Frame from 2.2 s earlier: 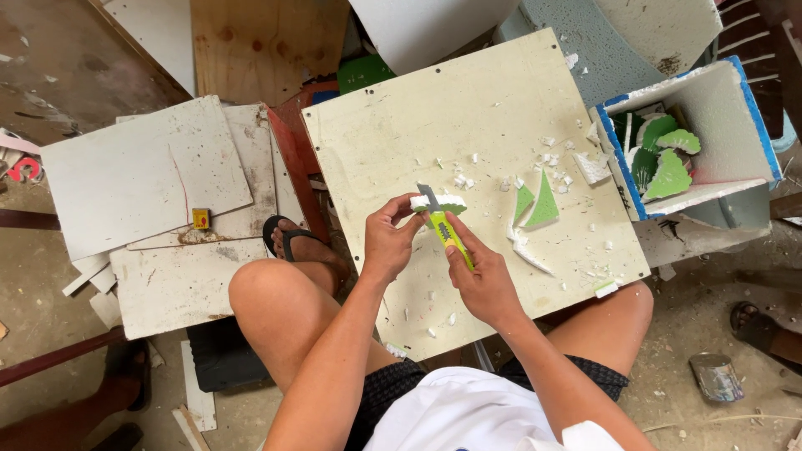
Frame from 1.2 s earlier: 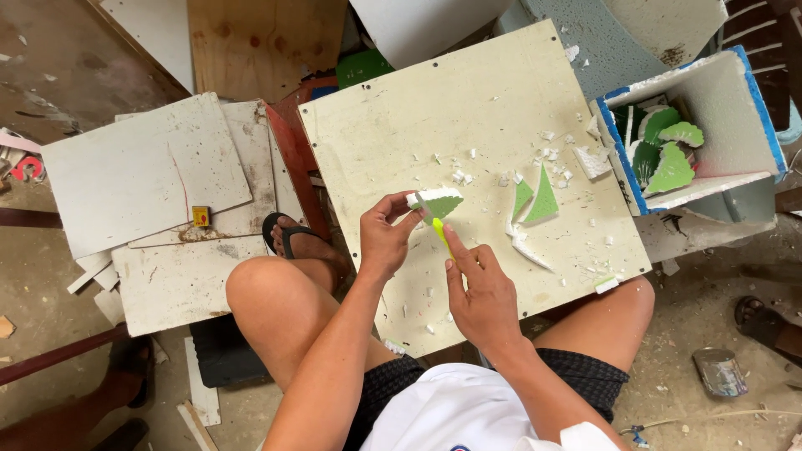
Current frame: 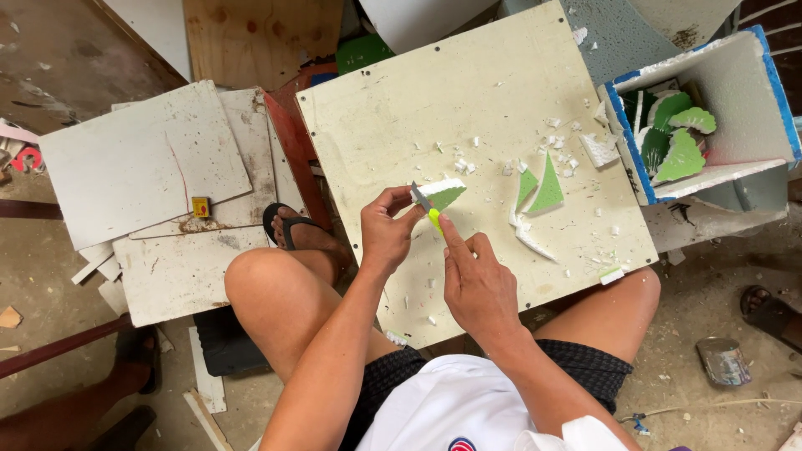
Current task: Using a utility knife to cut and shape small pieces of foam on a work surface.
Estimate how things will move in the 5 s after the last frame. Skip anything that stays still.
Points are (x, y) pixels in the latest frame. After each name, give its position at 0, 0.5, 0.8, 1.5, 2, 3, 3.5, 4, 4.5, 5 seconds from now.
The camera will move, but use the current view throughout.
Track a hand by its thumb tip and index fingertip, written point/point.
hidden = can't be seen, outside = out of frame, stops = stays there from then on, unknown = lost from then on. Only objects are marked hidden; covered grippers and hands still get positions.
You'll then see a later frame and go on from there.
yellow-green utility knife: (437, 222) (438, 216) (493, 221) (473, 209) (456, 244) (435, 223) (438, 222) (441, 222) (444, 218) (452, 219)
green and white scalloped foam leaf piece: (442, 194) (442, 194) (442, 205) (431, 199) (379, 178) (415, 189) (415, 189) (419, 190) (420, 185) (426, 189)
left hand: (431, 204)/(419, 189) (432, 204)/(420, 190) (426, 199)/(410, 184) (418, 214)/(392, 193) (359, 184)/(343, 179) (415, 183)/(416, 164) (419, 182)/(420, 165) (418, 183)/(421, 167) (418, 180)/(422, 167) (428, 189)/(430, 179)
right hand: (453, 251)/(444, 218) (454, 244)/(445, 212) (502, 228)/(496, 210) (450, 223)/(465, 214) (441, 258)/(445, 255) (439, 221)/(430, 207) (443, 220)/(430, 204) (446, 219)/(433, 203) (446, 216)/(442, 203) (454, 217)/(450, 206)

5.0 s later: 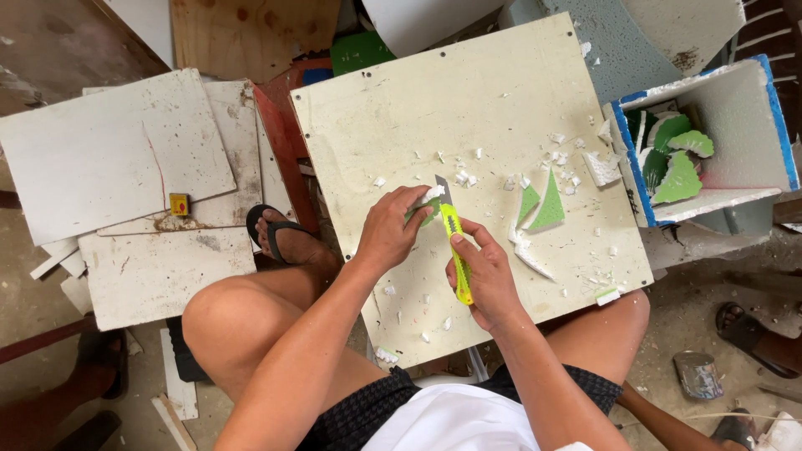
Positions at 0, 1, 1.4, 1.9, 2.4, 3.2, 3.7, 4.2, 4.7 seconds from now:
yellow-green utility knife: (454, 238) (471, 231) (500, 229) (474, 236) (461, 232) (463, 227) (458, 222) (460, 217) (495, 206)
right hand: (457, 237)/(451, 223) (473, 235)/(472, 218) (499, 239)/(503, 217) (479, 242)/(472, 224) (463, 254)/(467, 218) (473, 253)/(466, 221) (470, 253)/(464, 220) (471, 243)/(465, 214) (486, 211)/(485, 215)

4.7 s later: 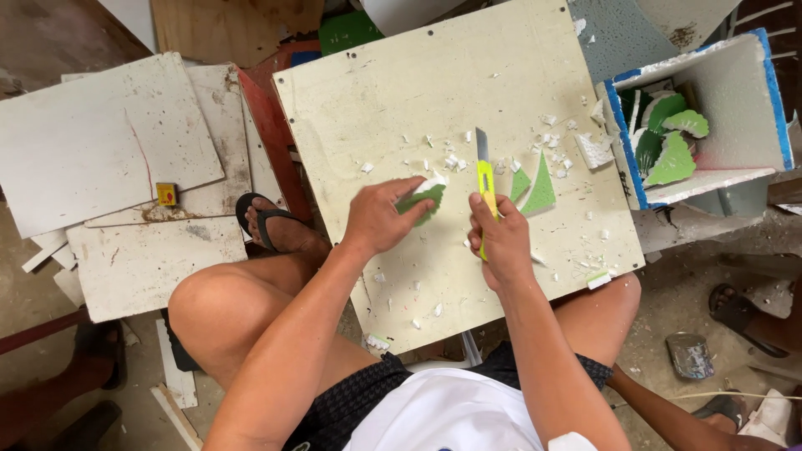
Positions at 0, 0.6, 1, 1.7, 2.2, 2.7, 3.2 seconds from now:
yellow-green utility knife: (485, 190) (480, 208) (458, 223) (457, 221) (453, 217) stops
left hand: (427, 196)/(426, 184) (410, 198)/(410, 183) (411, 199)/(410, 186) (412, 201)/(411, 188) (412, 201)/(412, 189) (412, 201)/(412, 191) (421, 199)/(415, 188)
right hand: (475, 196)/(475, 200) (486, 212)/(473, 211) (466, 226)/(456, 207) (462, 228)/(457, 210) (459, 225)/(457, 206) (458, 226)/(458, 207) (450, 222)/(450, 198)

